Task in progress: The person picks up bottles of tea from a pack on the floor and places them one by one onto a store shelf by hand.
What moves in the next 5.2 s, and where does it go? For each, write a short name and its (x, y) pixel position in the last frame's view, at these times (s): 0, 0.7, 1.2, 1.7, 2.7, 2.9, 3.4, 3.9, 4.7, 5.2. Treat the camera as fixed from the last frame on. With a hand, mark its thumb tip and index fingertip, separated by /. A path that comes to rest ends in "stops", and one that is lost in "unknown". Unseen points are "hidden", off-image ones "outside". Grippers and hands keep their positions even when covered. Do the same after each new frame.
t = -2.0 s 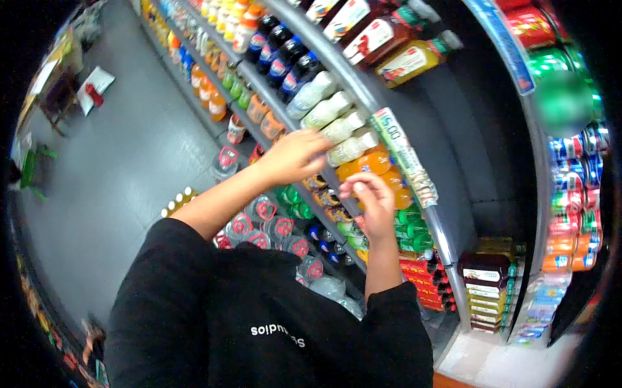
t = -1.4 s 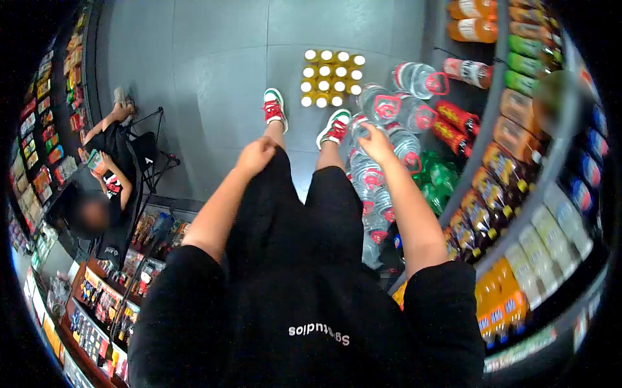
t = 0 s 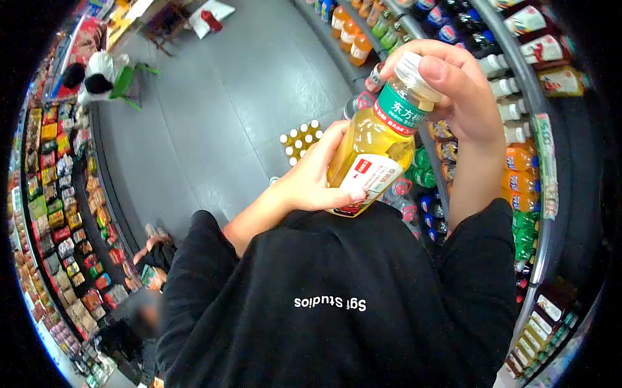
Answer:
yellow tea bottle with white cap: (381, 144) (488, 171) (531, 144) (566, 86) (552, 70) stops
yellow tea bottle with white cap: (307, 169) (307, 169) (307, 169) (307, 169) (307, 169) (307, 169) (307, 169) (306, 169) (313, 161) (390, 160)
left hand: (363, 195)/(364, 126) (449, 212)/(468, 143) (501, 168)/(514, 112) (520, 84)/(530, 67) (478, 76)/(490, 58) (365, 106)/(368, 99) (287, 190)/(288, 188) (293, 189)/(293, 187) (317, 175)/(320, 159) (387, 181)/(390, 140)
right hand: (418, 63)/(394, 78) (582, 193)/(549, 132) (554, 152)/(562, 134) unknown

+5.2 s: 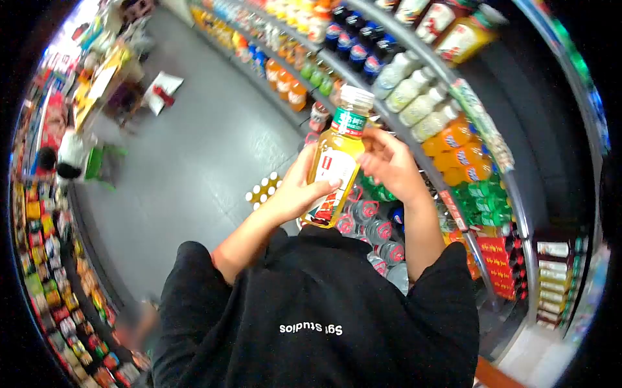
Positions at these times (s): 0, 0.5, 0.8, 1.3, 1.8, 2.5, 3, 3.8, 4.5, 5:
yellow tea bottle with white cap: (335, 163) (538, 129) (530, 79) (507, 55) (503, 51) (497, 50) stops
left hand: (339, 182)/(333, 149) (504, 138)/(505, 97) (497, 93)/(503, 75) (491, 86)/(490, 69) (491, 86)/(489, 72) (497, 86)/(499, 81) (466, 109)/(473, 106) (260, 243)/(260, 245) (267, 245)/(267, 243) (275, 231)/(270, 214)
right hand: (355, 159)/(355, 137) (510, 133)/(526, 112) (517, 73)/(524, 71) (496, 50)/(501, 48) (494, 46)/(498, 45) (492, 46)/(497, 46) (513, 57)/(522, 53) (301, 211)/(303, 208) (271, 228)/(271, 225) (273, 213)/(274, 210)

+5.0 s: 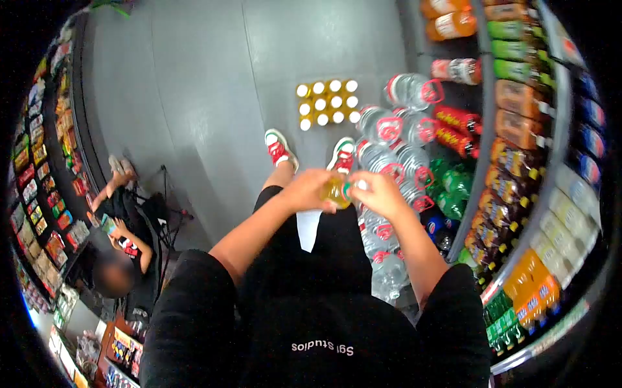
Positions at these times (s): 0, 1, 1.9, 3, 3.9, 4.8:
yellow tea bottle with white cap: (322, 118) (322, 118) (322, 118) (322, 118) (322, 118) (310, 124)

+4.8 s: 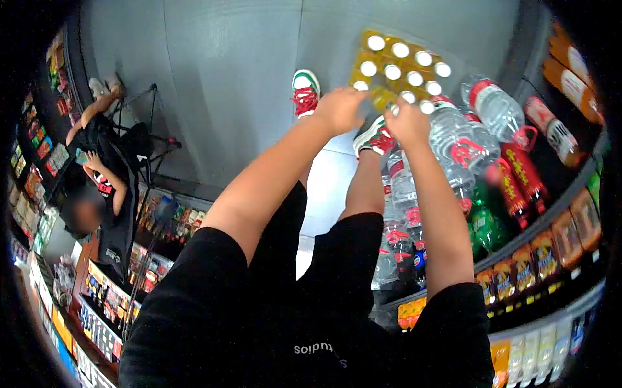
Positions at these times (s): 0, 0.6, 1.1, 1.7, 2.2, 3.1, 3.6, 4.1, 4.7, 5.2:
yellow tea bottle with white cap: (382, 100) outside hidden hidden hidden hidden hidden hidden hidden hidden
yellow tea bottle with white cap: (360, 83) (360, 83) (360, 83) (360, 83) (360, 83) (360, 83) (360, 83) (357, 81) (398, 199) outside
left hand: (360, 118)/(366, 95) outside unknown

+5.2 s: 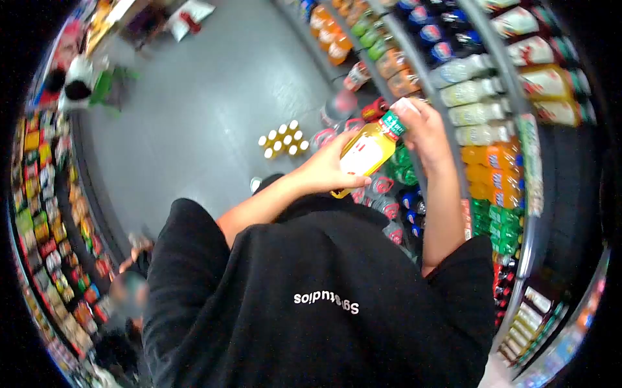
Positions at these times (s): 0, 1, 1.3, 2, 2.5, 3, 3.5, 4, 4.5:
yellow tea bottle with white cap: (369, 150) (572, 130) (564, 118) stops
left hand: (367, 182)/(358, 135) (542, 162)/(562, 132) (533, 146)/(550, 116) (377, 119)/(375, 113) (259, 207)/(258, 205) (267, 204)/(262, 204) (264, 204)/(260, 204) (265, 188)/(261, 185) (263, 186)/(259, 183)
right hand: (398, 106)/(396, 112) (579, 123)/(584, 128) (572, 107)/(576, 110) (558, 323)/(553, 318) (545, 334)/(542, 340) (548, 306)/(545, 311) (557, 299)/(552, 302) (553, 335)/(545, 334) (554, 347)/(543, 346)

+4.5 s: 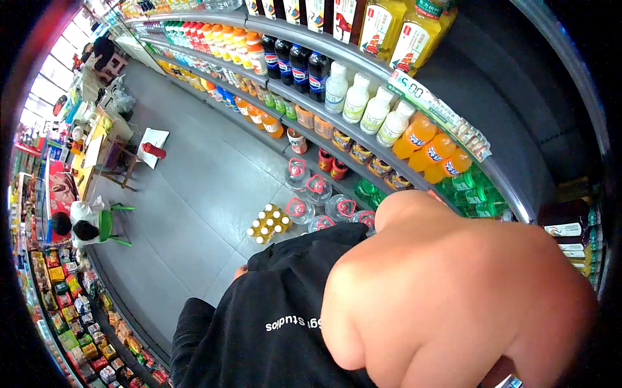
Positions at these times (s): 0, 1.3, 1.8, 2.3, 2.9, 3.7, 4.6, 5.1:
yellow tea bottle with white cap: (278, 228) (278, 228) (278, 228) (278, 228) (278, 228) (278, 228) (274, 230) (258, 244)
left hand: (253, 268)/(250, 267) (263, 262)/(261, 261) (264, 291)/(264, 292) (258, 302)/(261, 306) (252, 260)/(249, 261) (253, 286)/(255, 289) (263, 267)/(263, 266) (255, 252)/(259, 233)
right hand: (467, 366)/(437, 363) (392, 244)/(393, 247) (264, 203)/(275, 200) (228, 215)/(231, 210) (328, 167)/(340, 165) (281, 207)/(280, 202) (275, 232)/(276, 228) (248, 210)/(253, 213)

